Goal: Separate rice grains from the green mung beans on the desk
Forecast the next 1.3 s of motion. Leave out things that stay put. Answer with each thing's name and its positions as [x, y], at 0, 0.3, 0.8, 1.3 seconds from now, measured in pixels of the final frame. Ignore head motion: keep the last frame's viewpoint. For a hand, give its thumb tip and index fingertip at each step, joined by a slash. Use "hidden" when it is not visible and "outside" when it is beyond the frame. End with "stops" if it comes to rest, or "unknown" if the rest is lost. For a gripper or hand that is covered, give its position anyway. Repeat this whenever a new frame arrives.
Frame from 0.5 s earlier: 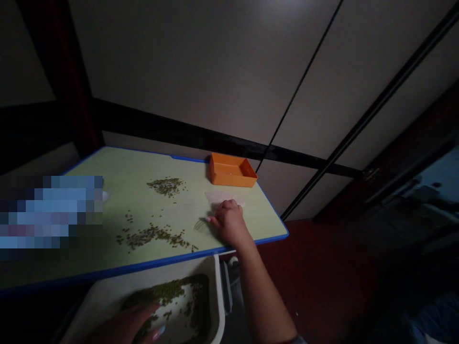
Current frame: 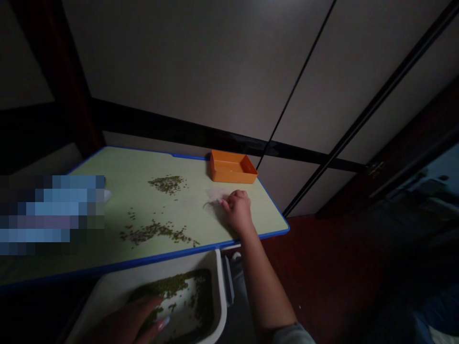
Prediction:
small clear plastic fork: [214, 201] [209, 223] [206, 229] [206, 230]
right hand: [219, 203]/[222, 209] [214, 222]/[222, 226] [210, 230]/[220, 234] [210, 230]/[219, 235]

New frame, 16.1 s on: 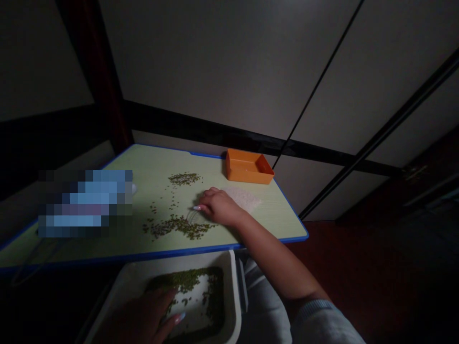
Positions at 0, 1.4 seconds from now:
small clear plastic fork: [194, 210] [207, 225]
right hand: [195, 209]/[201, 212] [210, 225]/[214, 232]

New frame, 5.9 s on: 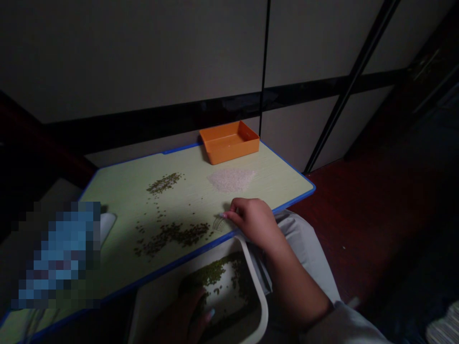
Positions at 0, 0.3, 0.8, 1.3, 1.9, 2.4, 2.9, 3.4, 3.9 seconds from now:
small clear plastic fork: [219, 219] [218, 218] [215, 220] [205, 228] [208, 223] [223, 203] [223, 220] [222, 223] [224, 225]
right hand: [224, 214]/[230, 219] [222, 215]/[228, 219] [216, 217]/[224, 221] [207, 225]/[216, 228] [212, 220]/[222, 224] [230, 201]/[237, 208] [226, 217]/[238, 224] [231, 218]/[234, 225] [230, 224]/[224, 225]

